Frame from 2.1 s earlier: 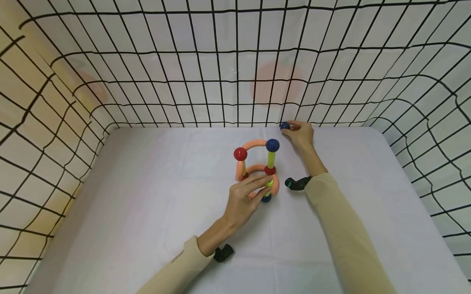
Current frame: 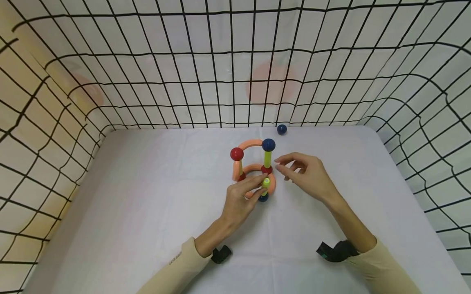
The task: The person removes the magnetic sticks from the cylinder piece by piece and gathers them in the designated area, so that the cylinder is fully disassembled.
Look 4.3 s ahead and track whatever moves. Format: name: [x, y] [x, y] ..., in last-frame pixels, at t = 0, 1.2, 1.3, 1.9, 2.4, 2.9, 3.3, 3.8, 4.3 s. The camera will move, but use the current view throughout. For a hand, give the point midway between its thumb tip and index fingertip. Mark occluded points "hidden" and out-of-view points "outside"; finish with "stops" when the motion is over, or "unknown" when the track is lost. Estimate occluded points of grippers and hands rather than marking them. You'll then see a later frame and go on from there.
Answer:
straight lime green magnetic stick: [265, 187] [272, 190] [273, 191] [277, 194] [278, 194] [279, 194] [281, 192] [283, 190] [338, 151]
left hand: [271, 183] [270, 192] [269, 193] stops
right hand: [280, 165] [277, 191] [277, 192] [278, 197] [279, 197] [279, 196] [282, 194] [285, 192] [342, 153]

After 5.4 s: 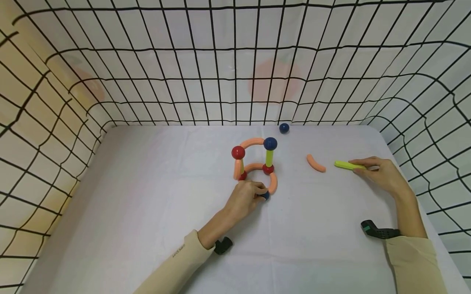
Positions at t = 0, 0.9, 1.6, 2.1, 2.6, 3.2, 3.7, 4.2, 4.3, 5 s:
curved orange magnetic stick: [238, 169] [238, 169] [238, 169] [238, 169] [237, 169] [240, 172] [248, 178] [253, 182] stops
curved orange magnetic stick: [252, 141] [252, 141] [252, 141] [252, 141] [252, 141] [251, 142] [248, 145] [245, 149] stops
left hand: [270, 194] [272, 194] [222, 158] [240, 168] [247, 173] [248, 174] [249, 178] [250, 182] [250, 183] [240, 162]
right hand: [354, 166] [352, 163] [348, 144] [285, 178] [265, 196] [269, 193] [277, 188] [280, 184] [280, 183] [265, 175]

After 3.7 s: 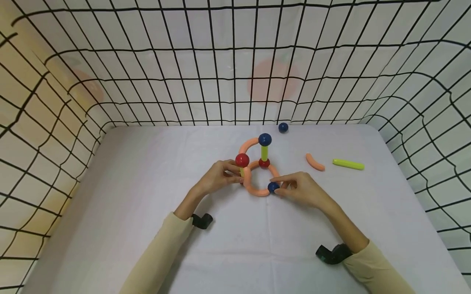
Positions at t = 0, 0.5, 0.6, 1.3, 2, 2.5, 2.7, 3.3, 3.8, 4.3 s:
curved orange magnetic stick: [247, 177] [253, 181] [254, 181] [254, 181] [256, 179] [264, 175] [276, 167] [308, 154] [303, 163] [303, 165]
left hand: [248, 177] [250, 181] [250, 182] [240, 161] [253, 170] stops
right hand: [277, 187] [279, 183] [280, 182] [264, 174] [260, 181] [271, 177] [280, 169] [309, 154] [307, 162] [307, 165]

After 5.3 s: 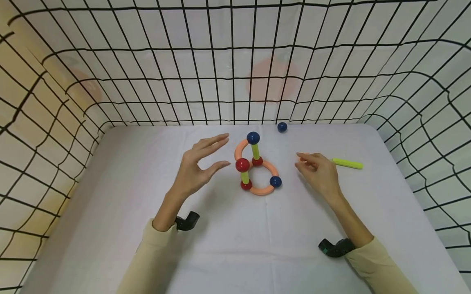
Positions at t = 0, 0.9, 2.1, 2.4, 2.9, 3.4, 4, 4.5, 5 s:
curved orange magnetic stick: [239, 148] [239, 148] [243, 159] [244, 163] [246, 167] [245, 167] [252, 168] [254, 165] [255, 164]
left hand: [232, 152] [249, 171] [250, 181] [251, 185] [247, 182] [248, 166] [253, 162] [252, 159] [253, 158]
right hand: [300, 159] [277, 180] [282, 172] [280, 169] [281, 163] [268, 173] [268, 176] [269, 173] [269, 172]

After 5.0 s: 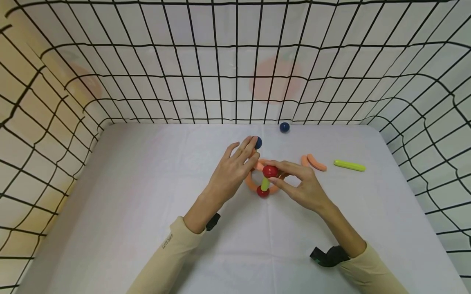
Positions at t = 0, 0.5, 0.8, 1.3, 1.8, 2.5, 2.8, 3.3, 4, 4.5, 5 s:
curved orange magnetic stick: [258, 165] [258, 165] [254, 164] [253, 163] [252, 162] [250, 160] [250, 160] [252, 162] hidden hidden [244, 155]
left hand: [256, 159] [257, 159] [255, 157] [256, 155] [254, 153] [251, 152] [251, 152] [251, 152] [251, 152] [252, 153] [253, 178]
right hand: [272, 173] [272, 173] [274, 173] [270, 173] [270, 175] [271, 174] [270, 174] [271, 174] [272, 173] [274, 172] [285, 168]

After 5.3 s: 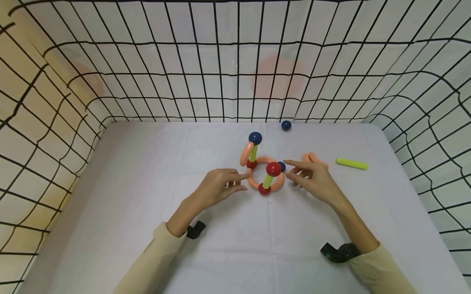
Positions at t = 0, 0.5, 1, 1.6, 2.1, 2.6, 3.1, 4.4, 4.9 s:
curved orange magnetic stick: [246, 154] [246, 154] [246, 154] [247, 156] [247, 162] [249, 168] [253, 171] stops
left hand: [251, 183] [253, 179] [255, 180] [256, 179] [256, 183] [257, 188] [261, 192] [258, 152] [258, 156]
right hand: [288, 170] [285, 178] [282, 180] [281, 179] [282, 176] [283, 174] [282, 171] [267, 170] [257, 175]

